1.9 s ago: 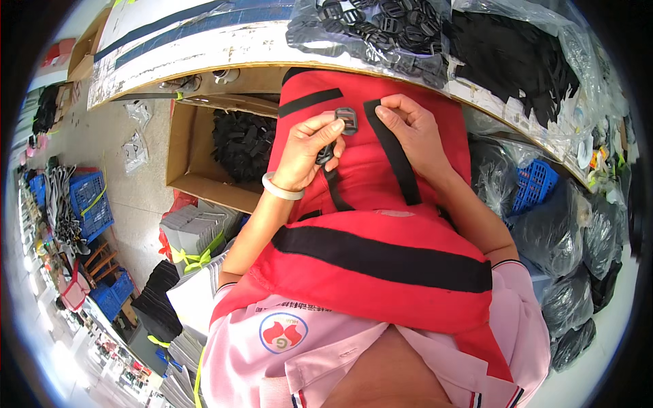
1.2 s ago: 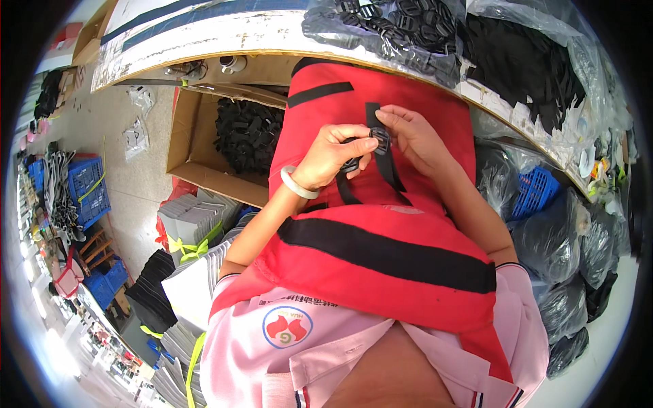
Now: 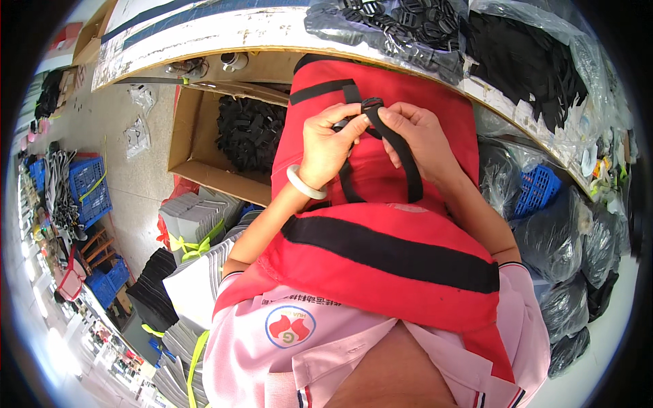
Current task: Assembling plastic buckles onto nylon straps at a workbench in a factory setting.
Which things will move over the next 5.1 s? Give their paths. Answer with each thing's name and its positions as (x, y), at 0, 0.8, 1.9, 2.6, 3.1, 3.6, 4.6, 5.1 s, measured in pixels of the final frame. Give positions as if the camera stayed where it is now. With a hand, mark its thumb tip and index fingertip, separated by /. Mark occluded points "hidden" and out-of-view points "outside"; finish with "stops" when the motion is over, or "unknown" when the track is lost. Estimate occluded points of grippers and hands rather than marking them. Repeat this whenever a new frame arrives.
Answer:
black nylon strap: (393, 140) (373, 140) (373, 122) (380, 132) hidden hidden hidden hidden
black plastic buckle: (372, 106) (372, 107) (371, 117) (378, 144) (262, 143) hidden hidden hidden
black nylon strap: hidden hidden hidden hidden hidden (373, 119) (390, 127) (377, 132)
black plastic buckle: hidden hidden hidden hidden hidden (327, 138) (353, 108) (359, 112)
left hand: (368, 120)/(369, 113) (360, 109)/(368, 109) (366, 123)/(367, 109) (368, 151)/(374, 140) (231, 159)/(224, 141) (354, 143)/(324, 78) (352, 115)/(354, 111) (356, 124)/(358, 107)
right hand: (383, 113)/(379, 128) (386, 114)/(382, 106) (386, 110)/(379, 102) (389, 114)/(385, 116) (343, 123)/(336, 117) (377, 114)/(375, 116) (388, 103)/(384, 109) (380, 111)/(372, 117)

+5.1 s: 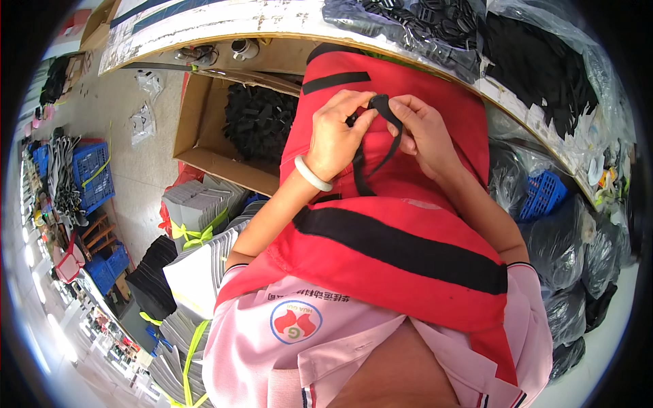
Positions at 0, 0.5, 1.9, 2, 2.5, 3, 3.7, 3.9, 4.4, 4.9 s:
black nylon strap: (393, 124) (378, 136) (384, 115) (381, 119) (386, 133) hidden hidden hidden hidden hidden
black plastic buckle: (375, 103) (389, 121) (381, 105) (381, 114) (388, 146) hidden hidden hidden hidden hidden
black nylon strap: (336, 80) (336, 80) (336, 80) (336, 80) (336, 80) (336, 80) (350, 116) (354, 104) (375, 107) (373, 106)
black plastic buckle: hidden hidden hidden hidden hidden hidden (343, 129) (337, 121) (358, 116) (366, 118)
left hand: (372, 115)/(376, 98) (379, 126)/(381, 83) (377, 112)/(379, 102) (374, 116)/(378, 106) (382, 149)/(388, 140) (217, 146)/(227, 141) (358, 140)/(348, 92) (351, 126)/(354, 108) (345, 114)/(360, 105) (363, 122)/(366, 108)
right hand: (397, 104)/(389, 109) (397, 102)/(387, 106) (396, 104)/(392, 98) (398, 105)/(390, 106) (396, 120)/(396, 120) (344, 115)/(342, 103) (356, 120)/(356, 125) (362, 111)/(360, 113) (368, 120)/(365, 122) (368, 109)/(362, 111)

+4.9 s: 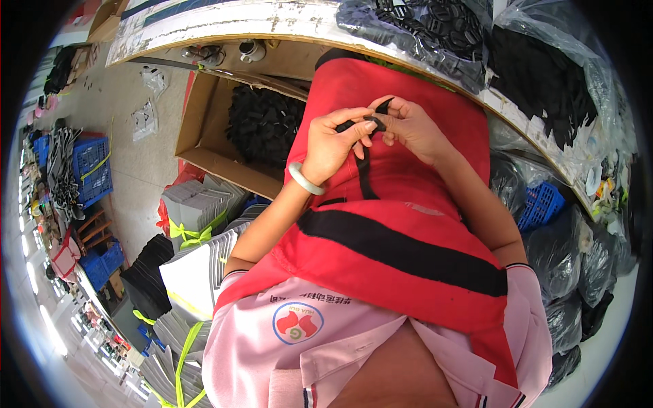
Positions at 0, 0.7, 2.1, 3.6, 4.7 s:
black nylon strap: (381, 112) (391, 128) (398, 92) (384, 112) (276, 128)
black plastic buckle: (373, 123) (371, 107) (379, 89) (378, 115) (268, 133)
left hand: (371, 127)/(374, 113) (370, 118)/(373, 108) (372, 90)/(379, 90) (374, 119)/(379, 109) (261, 142)/(265, 128)
right hand: (376, 115)/(370, 116) (391, 112)/(386, 122) (408, 98)/(410, 106) (386, 133)/(385, 143) (373, 130)/(369, 117)

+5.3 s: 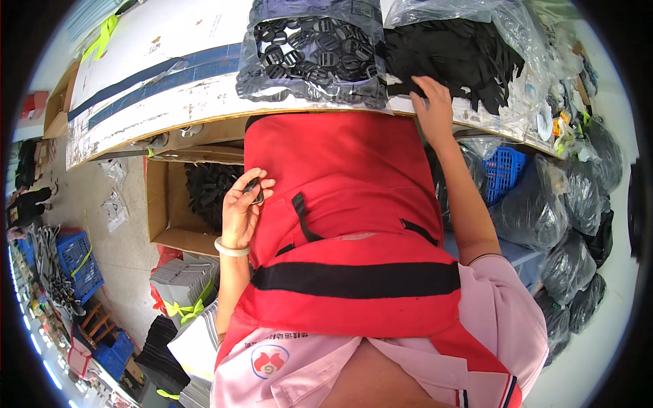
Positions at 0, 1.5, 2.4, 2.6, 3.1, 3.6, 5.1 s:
black plastic buckle: (252, 187) (294, 172) (319, 170) (321, 177) (295, 157) (294, 164) (296, 166)
black nylon strap: hidden hidden (302, 155) (303, 159) (349, 142) (318, 209) (327, 181)
left hand: (256, 187)/(258, 171) (290, 174)/(299, 176) (306, 169)/(319, 173) (311, 177)/(322, 183) (287, 161)/(302, 163) (291, 172)/(299, 165) (290, 169)/(299, 163)
right hand: (414, 95)/(414, 83) (430, 53)/(431, 46) (317, 154)/(313, 147) (315, 161)/(307, 155) (362, 104)/(357, 94) (315, 199)/(315, 203) (309, 162)/(303, 164)

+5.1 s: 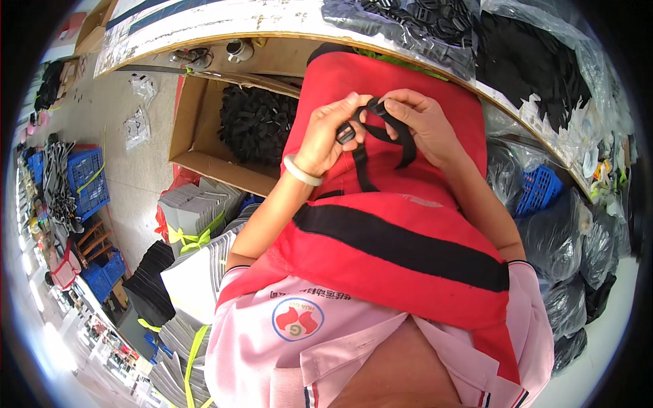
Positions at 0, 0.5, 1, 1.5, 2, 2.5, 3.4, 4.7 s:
black plastic buckle: (371, 105) (372, 99) (374, 106) (376, 115) (380, 130) (380, 133) hidden hidden
black nylon strap: (400, 131) (390, 113) (379, 110) (377, 111) (379, 128) (380, 132) hidden hidden
black nylon strap: (367, 82) (367, 82) (367, 82) (367, 82) (367, 82) (367, 82) (384, 101) (382, 127)
black plastic buckle: (345, 134) (353, 131) hidden hidden hidden hidden (342, 137) (365, 101)
left hand: (364, 106)/(373, 104) (371, 101)/(376, 100) (373, 113)/(372, 100) (365, 124)/(370, 113) (371, 136)/(376, 127) (372, 139)/(375, 131) (346, 123)/(360, 112) (352, 107)/(365, 110)
right hand: (390, 104)/(380, 106) (399, 103)/(393, 100) (391, 105)/(386, 103) (398, 104)/(383, 104) (389, 112)/(387, 114) (387, 113)/(388, 112) (393, 102)/(391, 111) (383, 108)/(377, 122)

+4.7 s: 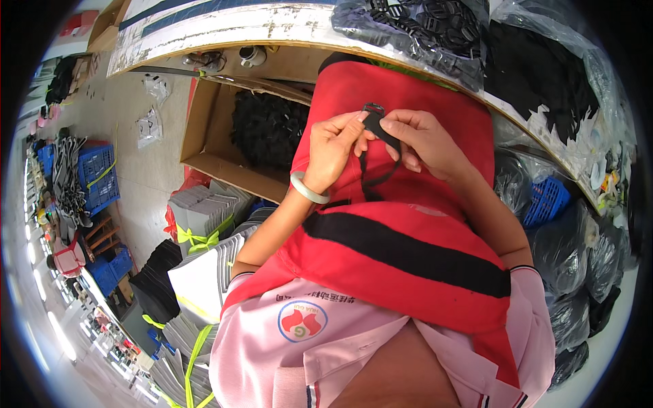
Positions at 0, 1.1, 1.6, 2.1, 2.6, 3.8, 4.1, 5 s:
black nylon strap: (388, 140) (383, 112) (381, 113) (385, 126) (284, 149) hidden hidden hidden
black plastic buckle: (373, 111) (373, 110) (380, 115) (383, 136) hidden hidden hidden hidden
handful of black plastic buckles: hidden hidden hidden hidden hidden outside (422, 67) (416, 135)
left hand: (361, 117)/(374, 120) (368, 111)/(373, 110) (374, 122)/(375, 110) (374, 142)/(382, 134) (279, 163)/(279, 151) outside (434, 54)/(434, 58) (422, 145)/(412, 141)
right hand: (391, 119)/(385, 133) (396, 111)/(394, 113) (390, 120)/(389, 127) (395, 112)/(394, 112) (353, 140)/(353, 135) (393, 130)/(389, 128) (445, 76)/(432, 80) (434, 143)/(435, 145)

